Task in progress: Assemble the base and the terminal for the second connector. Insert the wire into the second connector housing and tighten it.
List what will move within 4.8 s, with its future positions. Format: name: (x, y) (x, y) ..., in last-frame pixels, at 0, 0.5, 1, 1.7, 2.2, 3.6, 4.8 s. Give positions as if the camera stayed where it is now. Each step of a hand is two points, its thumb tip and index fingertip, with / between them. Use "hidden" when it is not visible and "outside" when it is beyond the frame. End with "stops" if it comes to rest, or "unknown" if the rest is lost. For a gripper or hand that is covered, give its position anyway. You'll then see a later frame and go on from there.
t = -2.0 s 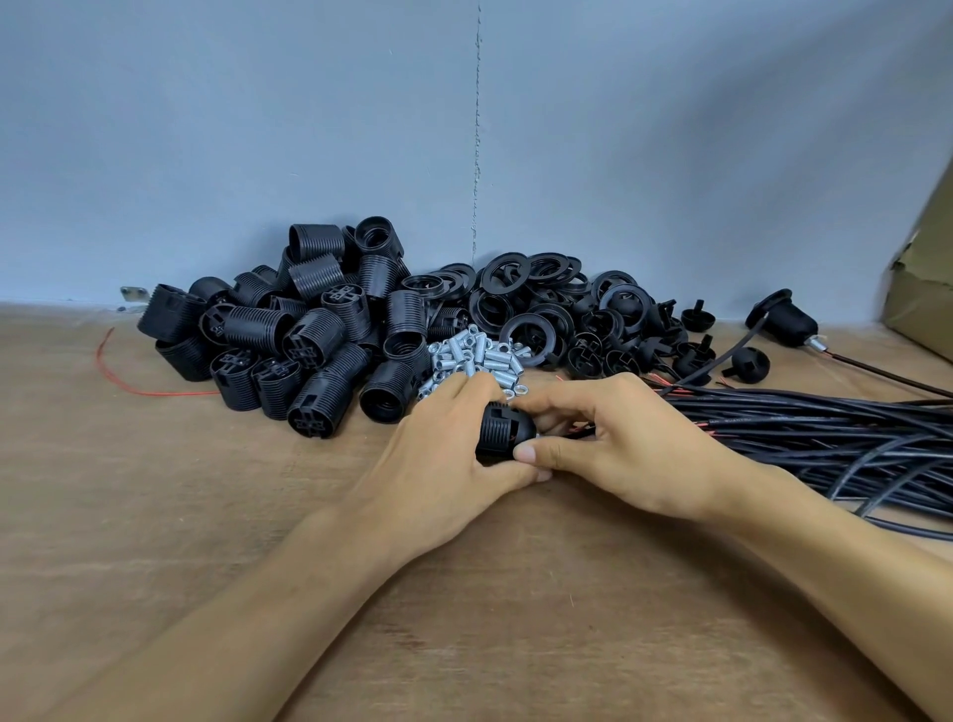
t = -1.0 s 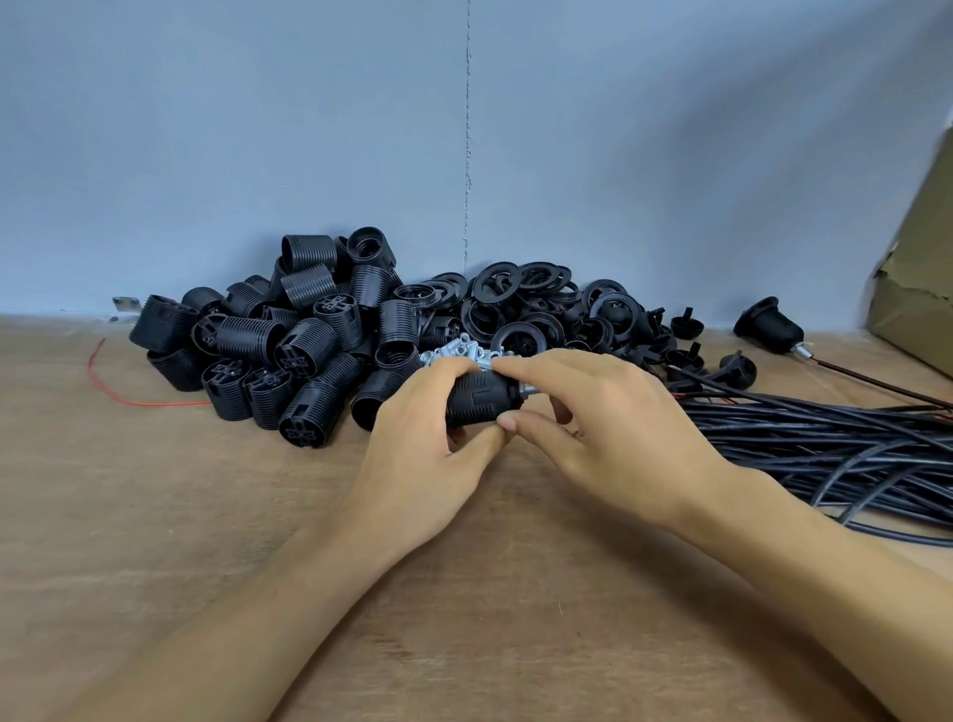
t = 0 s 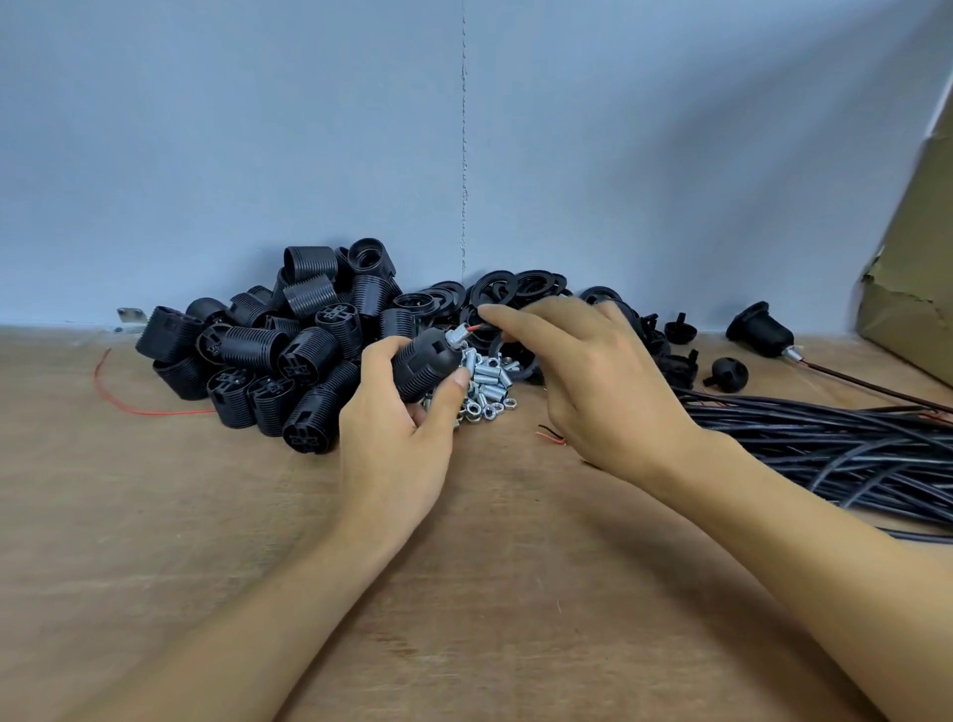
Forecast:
assembled black socket with cable: (426, 363) (471, 372) (651, 213) (734, 342) (751, 345) stops
left hand: (459, 369)/(422, 345) (486, 409)/(465, 331) (508, 401)/(478, 335) (507, 408)/(497, 360) (515, 437)/(516, 442) (444, 410)/(435, 414) (496, 440)/(495, 436)
right hand: (552, 354)/(491, 307) (450, 367)/(463, 336) (673, 205)/(710, 229) (756, 324)/(760, 301) (565, 331)/(556, 334) (500, 432)/(497, 432) (507, 413)/(486, 414)

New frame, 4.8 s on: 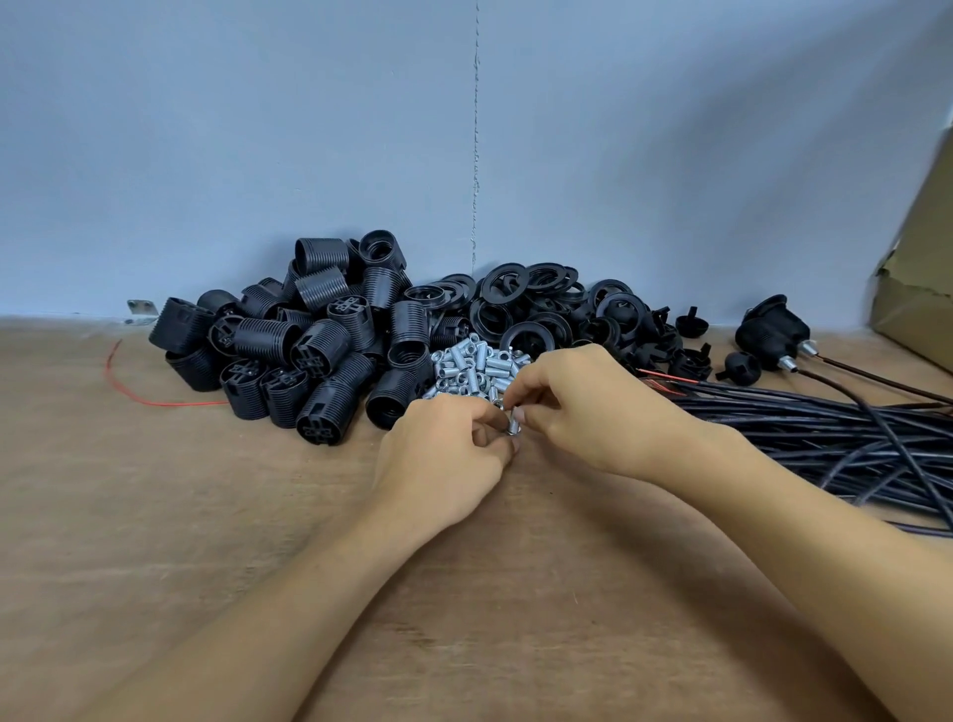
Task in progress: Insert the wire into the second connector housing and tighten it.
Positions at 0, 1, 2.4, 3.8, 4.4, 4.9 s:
threaded metal tube: (509, 412) (522, 406) (507, 376) (510, 385) (513, 388) (505, 384)
small metal nut: hidden (510, 414) (498, 376) (497, 385) stops
left hand: (509, 433)/(507, 428) (520, 428)/(514, 419) (491, 375)/(502, 376) (493, 396)/(494, 382) (503, 407)/(507, 381) (501, 403)/(504, 379)
right hand: (521, 406)/(499, 407) (526, 409)/(519, 397) (512, 377)/(506, 379) (512, 391)/(514, 382) (519, 355)/(530, 422) (513, 363)/(518, 395)

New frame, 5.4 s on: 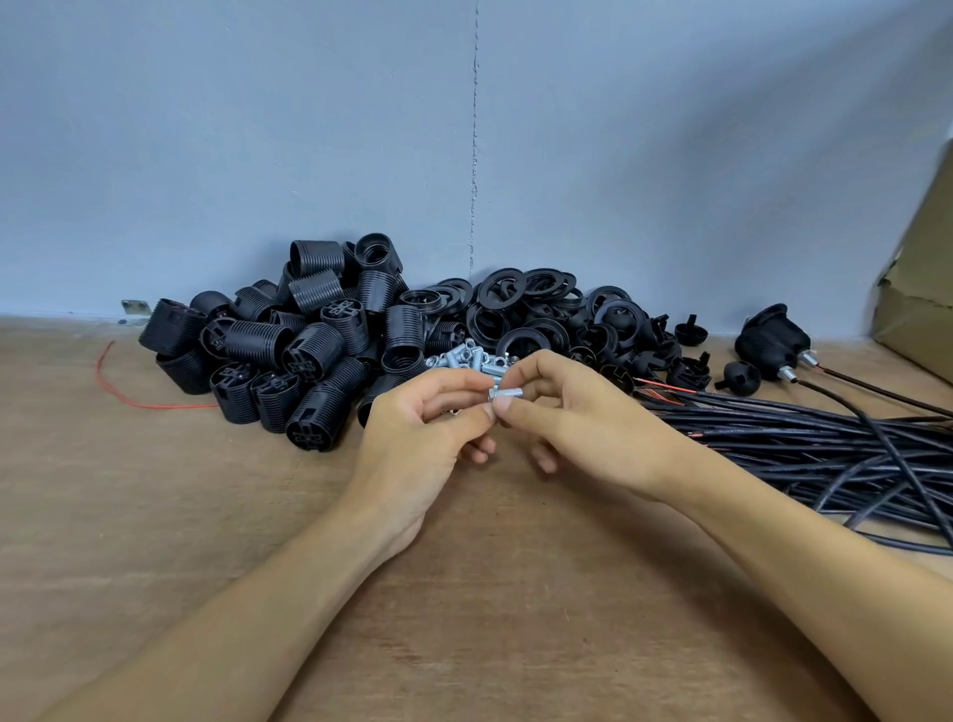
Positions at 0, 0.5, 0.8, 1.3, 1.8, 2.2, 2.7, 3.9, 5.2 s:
threaded metal tube: (508, 393) (505, 399) (508, 396) (504, 400) (506, 392) (506, 390) (506, 391) (508, 390) (594, 338)
small metal nut: (493, 393) (497, 401) hidden hidden hidden hidden hidden hidden (590, 341)
left hand: (495, 412)/(498, 387) (480, 413)/(489, 367) (476, 414)/(494, 377) (461, 398)/(476, 372) (462, 374)/(495, 380) (454, 369)/(493, 372) (458, 368)/(499, 376) (452, 361)/(505, 380) (481, 385)/(506, 404)
right hand: (499, 386)/(503, 401) (501, 402)/(518, 420) (505, 399)/(519, 420) (507, 380)/(524, 426) (513, 367)/(528, 428) (517, 366)/(530, 427) (517, 366)/(530, 428) (516, 366)/(530, 428) (598, 322)/(593, 330)

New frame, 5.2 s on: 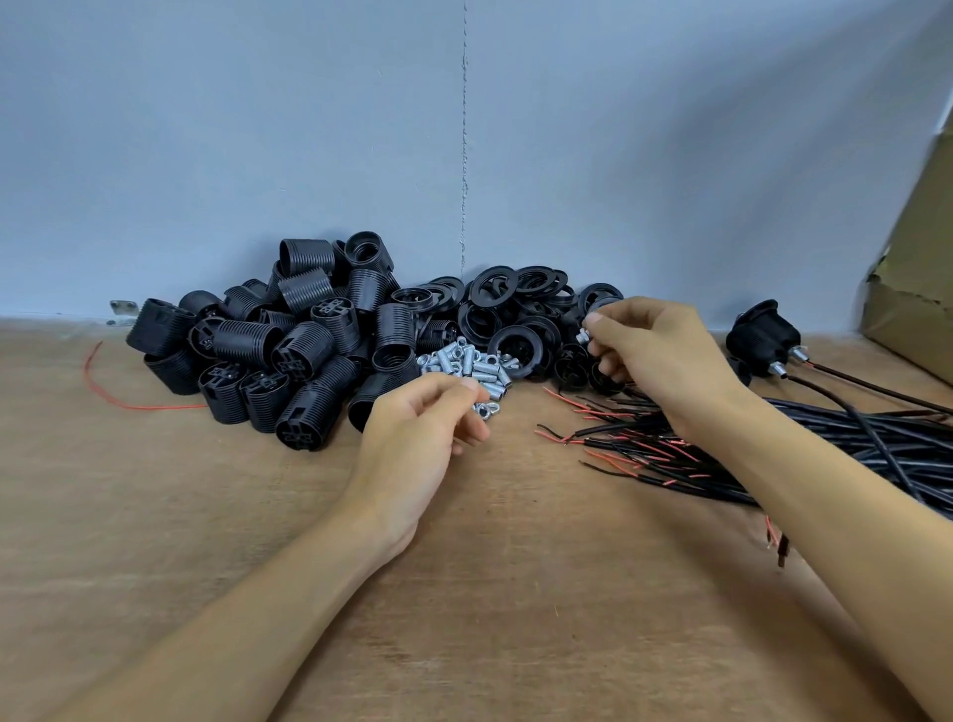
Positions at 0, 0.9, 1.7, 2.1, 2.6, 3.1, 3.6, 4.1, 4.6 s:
threaded metal tube: (585, 335) (546, 342) (513, 358) (504, 374) (498, 381) (501, 380) (503, 369) (510, 381) (505, 384)
small metal nut: (581, 338) (535, 345) (501, 360) (493, 374) (490, 381) (492, 380) (498, 369) (504, 381) (499, 384)
black domed base cap: hidden (535, 369) (480, 378) (472, 374) (472, 377) (474, 374) (480, 369) (488, 382) (483, 386)
left hand: (471, 383)/(496, 401) (488, 394)/(487, 377) (476, 386)/(486, 384) (478, 389)/(482, 383) (482, 392)/(479, 383) (485, 389)/(481, 380) (485, 396)/(477, 366) (485, 407)/(492, 369) (464, 392)/(466, 376)
right hand: (589, 319)/(584, 327) (548, 358)/(542, 336) (523, 365)/(524, 358) (511, 379)/(510, 370) (505, 378)/(507, 386) (503, 375)/(510, 385) (513, 353)/(509, 395) (511, 368)/(519, 406) (508, 371)/(518, 407)

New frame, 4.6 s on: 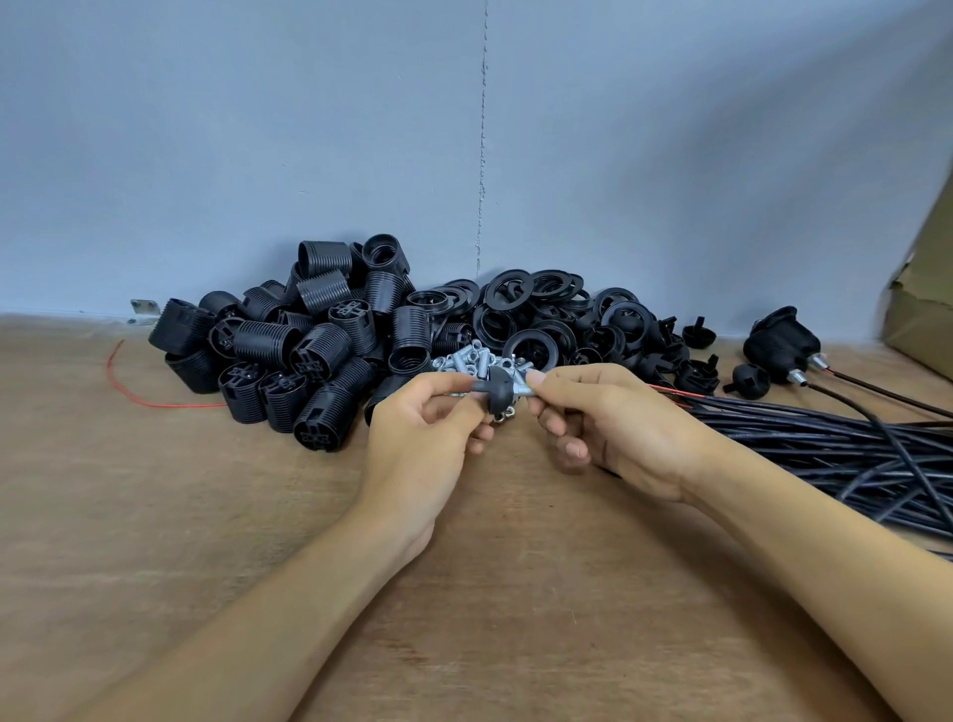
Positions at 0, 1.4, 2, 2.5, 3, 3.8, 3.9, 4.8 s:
black domed base cap: (500, 390) (510, 391) (514, 408) (510, 405) (497, 386) (488, 396) stops
left hand: (481, 396)/(483, 379) (520, 381)/(515, 396) (523, 433)/(518, 383) (530, 433)/(513, 369) (475, 386)/(476, 363) (448, 366)/(430, 333) (447, 368)/(431, 335) (441, 363)/(434, 333)
right hand: (526, 375)/(535, 412) (527, 381)/(539, 416) (534, 384)/(571, 422) (529, 374)/(543, 426) (526, 376)/(523, 418) (517, 385)/(517, 430) stops

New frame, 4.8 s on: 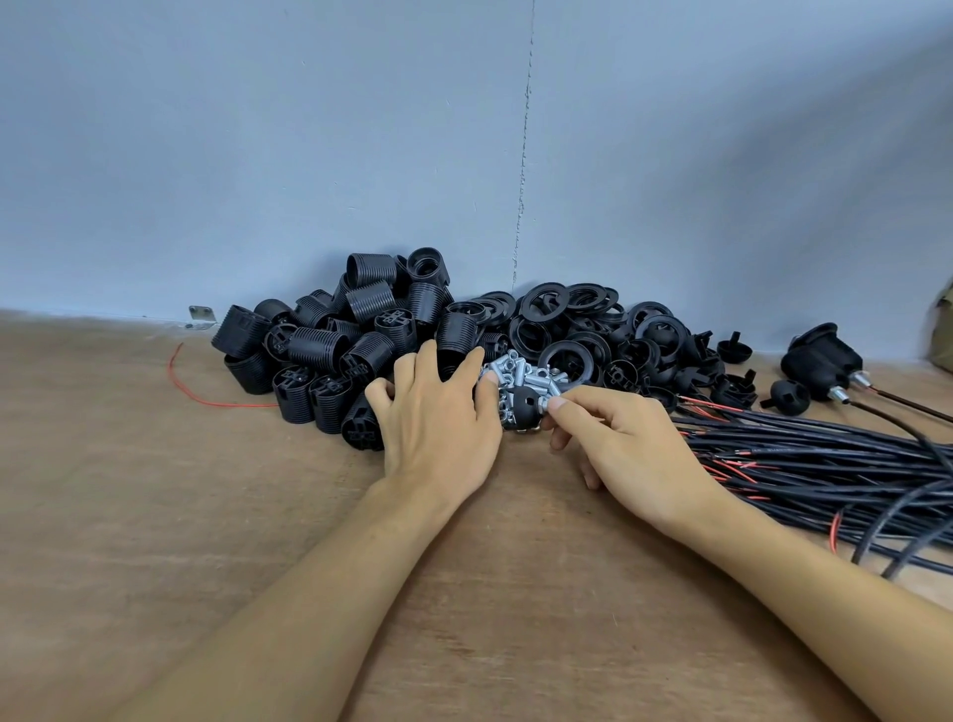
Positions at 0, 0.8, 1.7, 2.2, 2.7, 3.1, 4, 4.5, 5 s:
threaded metal tube: (545, 403) (549, 398) (565, 381) (580, 365) (610, 370) (605, 379) (605, 390) (593, 389) hidden
small metal nut: (542, 403) (546, 398) (561, 381) (575, 365) (607, 371) (602, 380) (600, 391) hidden hidden
black domed base cap: (526, 406) (528, 400) (546, 381) (560, 363) (590, 375) (587, 387) (585, 399) (579, 400) (570, 404)
black ribbed socket housing: (457, 333) (466, 328) (468, 348) (523, 360) (546, 411) (547, 420) (549, 417) (544, 417) (538, 420)
left hand: (481, 370)/(473, 342) (484, 376)/(477, 343) (468, 388)/(484, 327) (523, 389)/(525, 364) (567, 439)/(559, 387) (549, 455)/(564, 396) (579, 443)/(575, 427) (590, 422)/(573, 426) (592, 417)/(567, 415)
right hand: (553, 395)/(552, 439) (559, 390)/(552, 433) (575, 379)/(561, 417) (588, 360)/(575, 385) (612, 355)/(627, 395) (612, 371)/(630, 399) (607, 377)/(643, 411) (599, 381)/(631, 409) (577, 376)/(612, 424)

